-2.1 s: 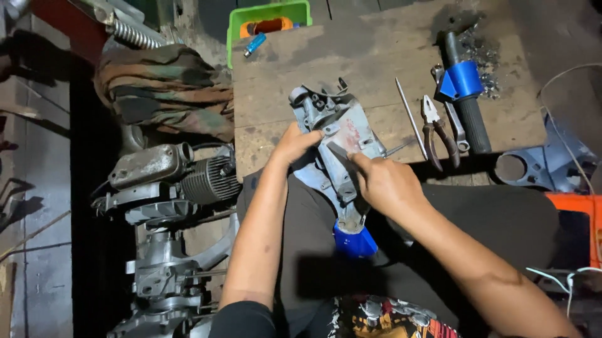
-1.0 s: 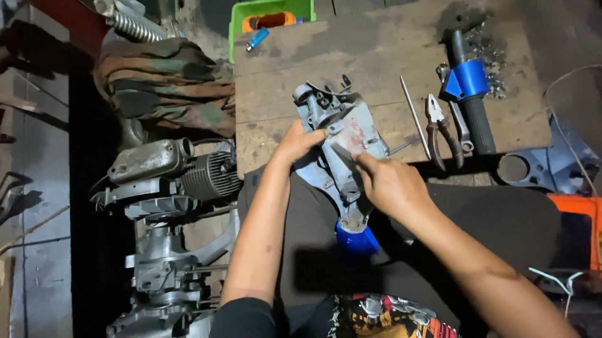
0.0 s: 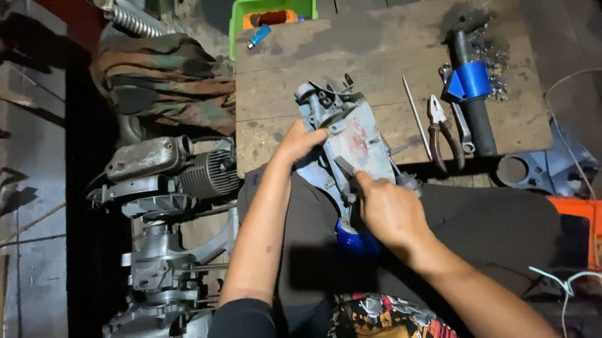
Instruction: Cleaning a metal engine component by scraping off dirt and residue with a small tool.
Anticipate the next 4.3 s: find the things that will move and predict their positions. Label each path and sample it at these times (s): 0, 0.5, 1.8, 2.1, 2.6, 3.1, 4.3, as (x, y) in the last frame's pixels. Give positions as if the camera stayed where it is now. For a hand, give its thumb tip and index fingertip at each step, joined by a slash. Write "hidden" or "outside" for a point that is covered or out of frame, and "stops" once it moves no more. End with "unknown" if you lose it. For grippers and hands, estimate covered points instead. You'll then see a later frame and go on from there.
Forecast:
right hand: (369, 193)/(363, 184) (365, 191)/(357, 176) (362, 188)/(360, 183) (365, 189)/(360, 182) (370, 203)/(366, 196) (366, 185)/(361, 177) (365, 198)/(359, 184)

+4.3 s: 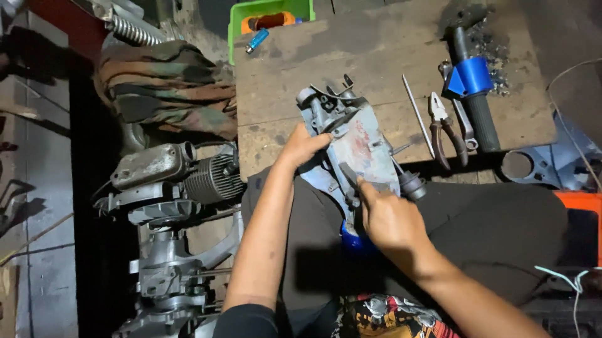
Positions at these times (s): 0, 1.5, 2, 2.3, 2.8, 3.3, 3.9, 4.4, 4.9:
flat dark metal file: (352, 177) (349, 160) (353, 167) (350, 160) (357, 166) (355, 150) (363, 169) (364, 169) (361, 161)
right hand: (367, 201)/(360, 186) (364, 180)/(361, 175) (372, 184)/(367, 180) (367, 178)/(362, 173) (376, 180)/(370, 179) (368, 166)/(367, 163) (382, 185)/(374, 178) (382, 182)/(377, 183) (380, 174)/(373, 169)

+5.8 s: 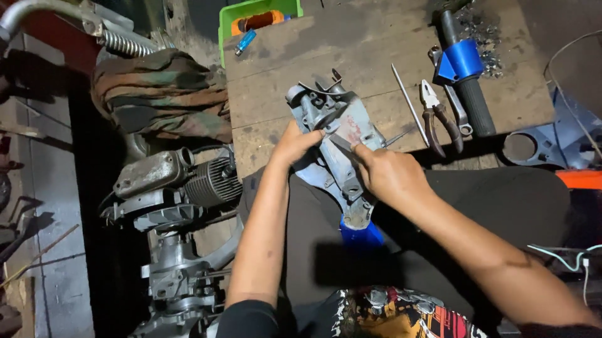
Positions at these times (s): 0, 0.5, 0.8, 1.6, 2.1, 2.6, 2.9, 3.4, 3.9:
flat dark metal file: (346, 146) (358, 170) (357, 166) (367, 169) (377, 131) (392, 158) (361, 164) (381, 141) (382, 140)
right hand: (365, 164)/(359, 151) (380, 182)/(373, 177) (380, 179)/(371, 171) (391, 184)/(384, 167) (398, 154)/(392, 143) (371, 163)/(366, 157) (348, 180)/(348, 170) (362, 155)/(363, 151) (352, 169)/(354, 159)

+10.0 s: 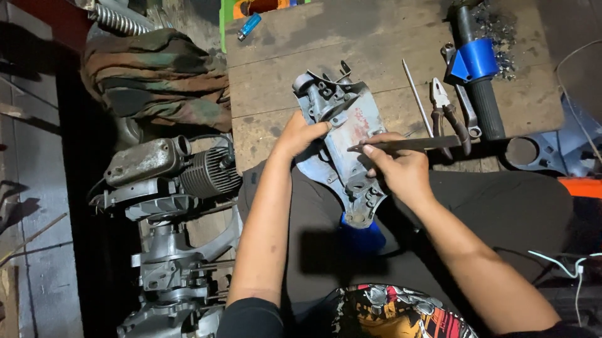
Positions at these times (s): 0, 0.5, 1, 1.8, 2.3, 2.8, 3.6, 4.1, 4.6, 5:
flat dark metal file: (409, 145) (411, 148) (403, 164) (396, 151) (367, 162) (363, 161) (354, 163) (349, 156) (359, 165) (360, 163)
left hand: (335, 124)/(330, 124) (334, 123)/(330, 123) (334, 122)/(331, 121) (334, 122)/(330, 118) (332, 123)/(328, 120) (331, 123)/(328, 118) (343, 122)/(328, 110) (346, 115)/(328, 106) (339, 120)/(334, 112) (339, 118)/(335, 109)
right hand: (366, 151)/(367, 143) (359, 152)/(363, 146) (375, 160)/(367, 154) (399, 159)/(393, 146) (385, 171)/(378, 161) (386, 175)/(377, 164) (377, 186)/(367, 169) (374, 179)/(360, 160) (385, 190)/(376, 163) (383, 189)/(375, 162)

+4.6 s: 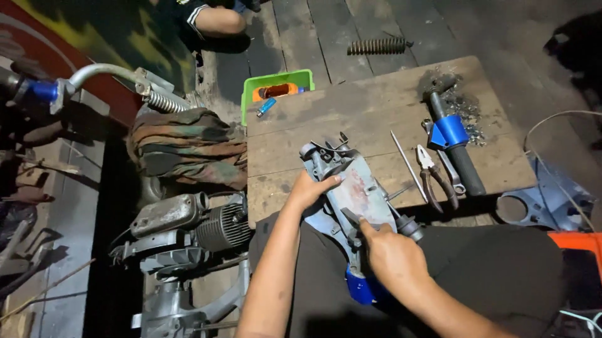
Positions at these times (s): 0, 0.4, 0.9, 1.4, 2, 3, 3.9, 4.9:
flat dark metal file: (355, 220) (356, 218) (354, 217) (353, 223) (343, 214) (341, 214) (346, 222) (348, 224)
right hand: (380, 243)/(369, 218) (378, 242)/(369, 217) (371, 242)/(368, 219) (377, 251)/(364, 227) (366, 237)/(354, 218) (364, 238)/(352, 218) (369, 241)/(357, 225) (367, 244)/(360, 231)

